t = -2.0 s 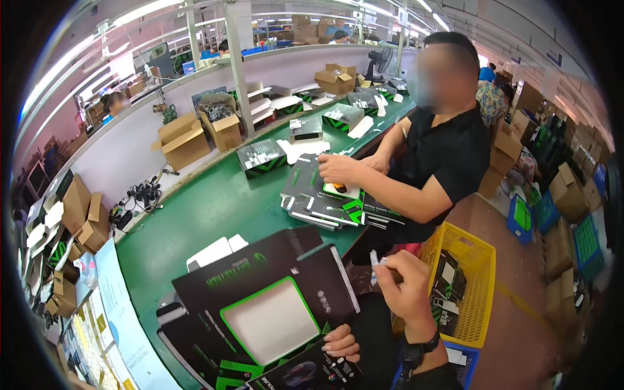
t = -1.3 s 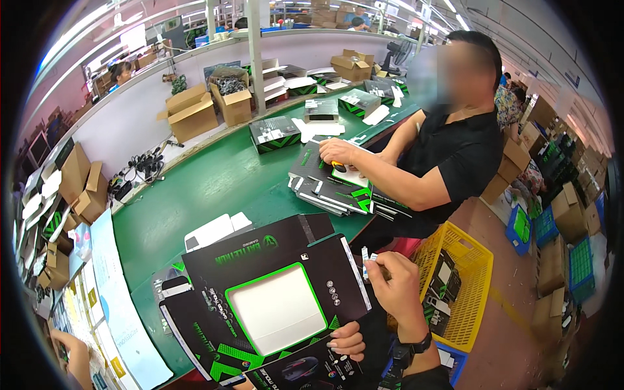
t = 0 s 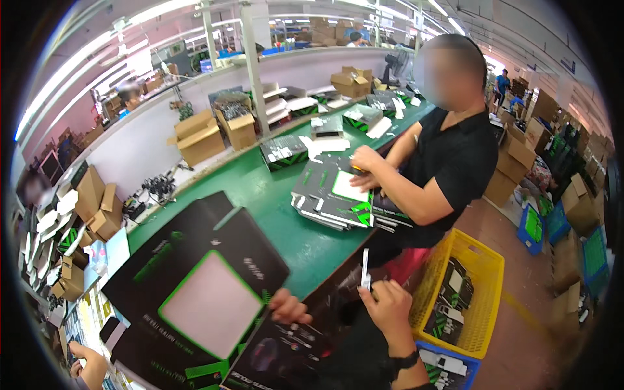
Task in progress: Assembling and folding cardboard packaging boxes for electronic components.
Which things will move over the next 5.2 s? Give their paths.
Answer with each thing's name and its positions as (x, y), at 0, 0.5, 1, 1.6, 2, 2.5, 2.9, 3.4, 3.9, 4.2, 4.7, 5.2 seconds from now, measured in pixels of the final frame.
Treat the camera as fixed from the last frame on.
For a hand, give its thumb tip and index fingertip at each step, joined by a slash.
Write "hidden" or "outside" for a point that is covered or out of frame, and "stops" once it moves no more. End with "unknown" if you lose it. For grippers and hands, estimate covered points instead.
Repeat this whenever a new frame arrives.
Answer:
black and green mouse box: (210, 307) (267, 305) (300, 308) (348, 282) (337, 293) (356, 299) (369, 303) (360, 313) (355, 324) (359, 333) (364, 347) (362, 352)
small blade tool with tape scraps: (367, 279) (380, 315) hidden hidden hidden hidden hidden hidden hidden hidden hidden hidden
left hand: (267, 300)/(269, 310) (240, 276)/(229, 280) (295, 299)/(279, 298) (342, 348)/(308, 284) (313, 329)/(303, 302) (336, 338)/(341, 326) (352, 338)/(347, 308) (341, 319)/(343, 301) (337, 331)/(320, 313) (344, 334)/(338, 329) (342, 335)/(346, 333) (350, 347)/(348, 339)
right hand: (358, 292)/(377, 296) (360, 292)/(368, 286) (331, 297)/(344, 279) (319, 327)/(341, 310) (364, 308)/(359, 289) (377, 316)/(381, 303) (379, 330)/(400, 296) (383, 332)/(380, 318) (381, 332)/(392, 313) (378, 334)/(376, 331) (384, 331)/(381, 329) (382, 339)/(377, 337)

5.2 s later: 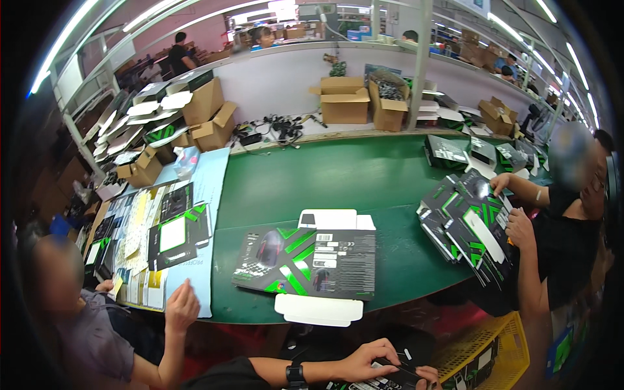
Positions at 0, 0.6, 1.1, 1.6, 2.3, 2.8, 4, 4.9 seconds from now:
black and green mouse box: (390, 377) (383, 389) (388, 383) (360, 209) (383, 175) stops
black and green mouse box: (306, 263) (306, 263) (306, 263) (306, 263) (314, 256) (332, 260) (370, 338) (370, 335)
left hand: (394, 371)/(397, 363) (388, 374)/(394, 358) (383, 380)/(386, 341) (324, 185)/(302, 185) (318, 248)/(296, 218) (330, 249)/(308, 219) (388, 352)/(397, 331) (385, 352)/(390, 343)
right hand: (420, 378)/(416, 373) (421, 379)/(420, 375) (424, 378)/(421, 374) (443, 364)/(435, 365) (402, 359)/(397, 357) (411, 362)/(404, 364) (414, 339)/(428, 340) (420, 364)/(421, 369)

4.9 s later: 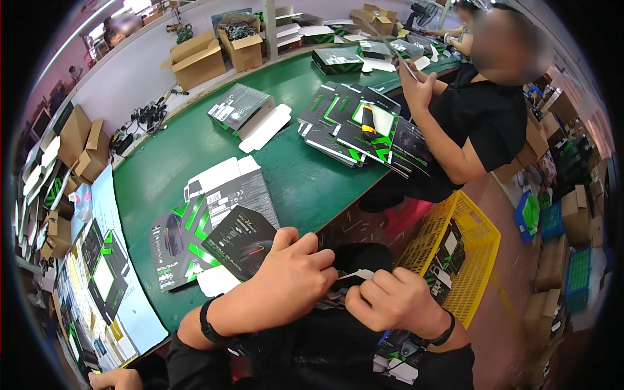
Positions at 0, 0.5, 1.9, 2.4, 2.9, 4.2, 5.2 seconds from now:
black and green mouse box: (288, 283) (206, 206) (288, 289) (258, 273) (258, 282) (263, 280) (285, 275)
small blade tool with tape scraps: hidden (430, 258) (356, 243) (377, 219) (374, 221) (370, 221) (345, 234)
left hand: (320, 292)/(317, 280) (270, 191)/(286, 199) (333, 287)/(342, 298) (335, 294)/(344, 306) (330, 293)/(338, 305) (335, 291)/(341, 306) (316, 262)/(326, 278)
right hand: (364, 289)/(368, 295) (432, 262)/(435, 262) (354, 243)/(390, 238) (375, 227)/(385, 231) (367, 229)/(378, 232) (363, 230)/(377, 234) (338, 243)/(354, 245)

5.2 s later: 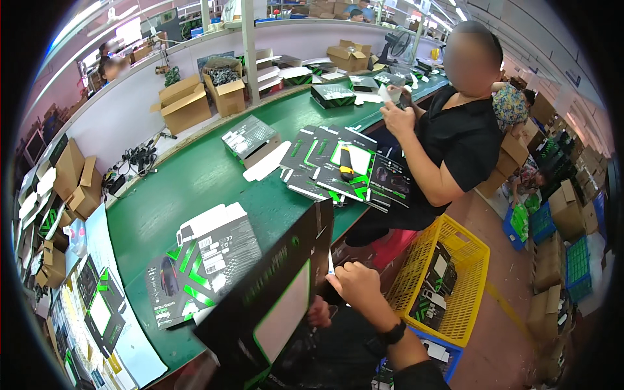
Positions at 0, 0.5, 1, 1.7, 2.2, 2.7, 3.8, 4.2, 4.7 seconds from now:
black and green mouse box: (278, 312) (309, 295) (316, 305) (362, 286) (342, 305) (333, 322) (325, 331) (327, 335) (325, 339)
small blade tool with tape scraps: (331, 271) (430, 265) hidden hidden hidden hidden hidden hidden hidden
left hand: (306, 299)/(316, 312) (244, 264)/(266, 271) (265, 297)/(255, 293) (380, 344)/(350, 285) (323, 327)/(319, 309) (317, 329)/(318, 317) (308, 310)/(307, 309) (308, 310)/(297, 295) (308, 311)/(306, 301)
right hand: (326, 280)/(341, 280) (405, 252)/(418, 253) (428, 272)/(439, 265) (380, 310)/(401, 308) (391, 303)/(382, 290) (357, 316)/(367, 302) (352, 317)/(354, 309) (350, 308)/(361, 302) (343, 306)/(346, 302)

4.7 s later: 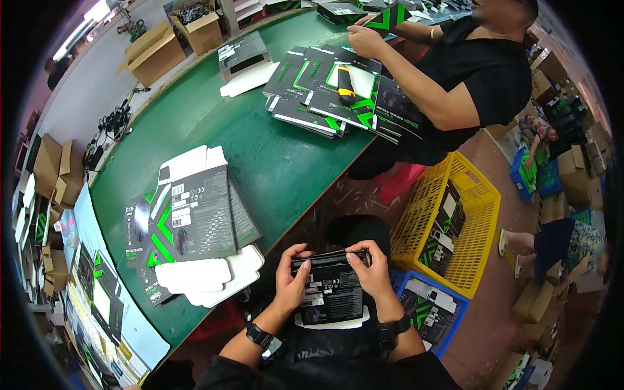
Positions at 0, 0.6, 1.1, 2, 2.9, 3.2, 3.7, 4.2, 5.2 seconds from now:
black and green mouse box: (330, 290) (329, 291) (330, 293) (315, 289) (201, 90) stops
black and green mouse box: (183, 222) (183, 222) (183, 222) (183, 222) (195, 218) (205, 210) (193, 199) (280, 259) (322, 290)
small blade tool with tape scraps: hidden hidden hidden hidden (354, 255) (341, 274) (330, 266) (338, 262) (364, 247)
left hand: (308, 263)/(306, 250) (308, 277)/(309, 270) (310, 280)/(308, 276) (309, 316)/(286, 282) (192, 224)/(156, 189) (186, 215)/(164, 184) (159, 204)/(145, 185) (245, 262)/(224, 240) (343, 289)/(334, 268)
right hand: (348, 255)/(352, 250) (348, 260)/(345, 257) (342, 278)/(345, 269) (383, 253)/(374, 245) (368, 258)/(350, 256) (338, 271)/(337, 266) (330, 268)/(327, 265) (345, 299)/(356, 291) (358, 279)/(379, 270)

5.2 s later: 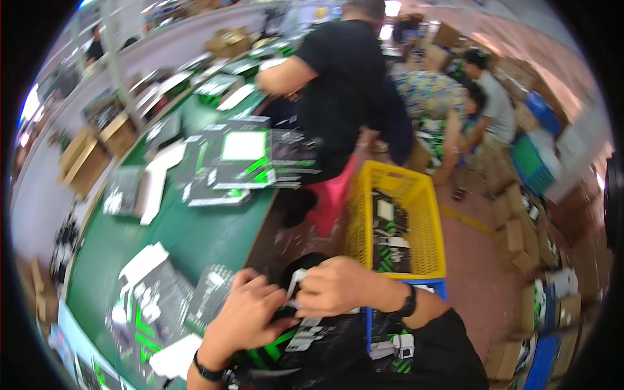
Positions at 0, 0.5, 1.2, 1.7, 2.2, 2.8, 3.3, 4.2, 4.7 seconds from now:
black and green mouse box: (283, 331) (295, 281) (266, 298) (261, 300) (265, 296) (250, 294) (249, 298) (252, 303) (256, 308)
small blade tool with tape scraps: (295, 285) (415, 235) (341, 213) (312, 224) (314, 247) (330, 245) (329, 243) (336, 266) (339, 272)
left hand: (294, 324)/(277, 310) (226, 244)/(243, 244) (316, 309)/(307, 314) (303, 318)/(298, 319) (303, 314)/(298, 316) (303, 313)/(298, 316) (303, 319)/(299, 319) (304, 318)/(300, 322) (308, 325)/(303, 327)
right hand: (303, 311)/(316, 298) (406, 239)/(408, 238) (337, 218)/(347, 216) (311, 232)/(322, 227) (311, 257)/(330, 255) (327, 254)/(336, 252) (325, 253)/(334, 251) (332, 274)/(345, 272) (338, 280)/(350, 276)

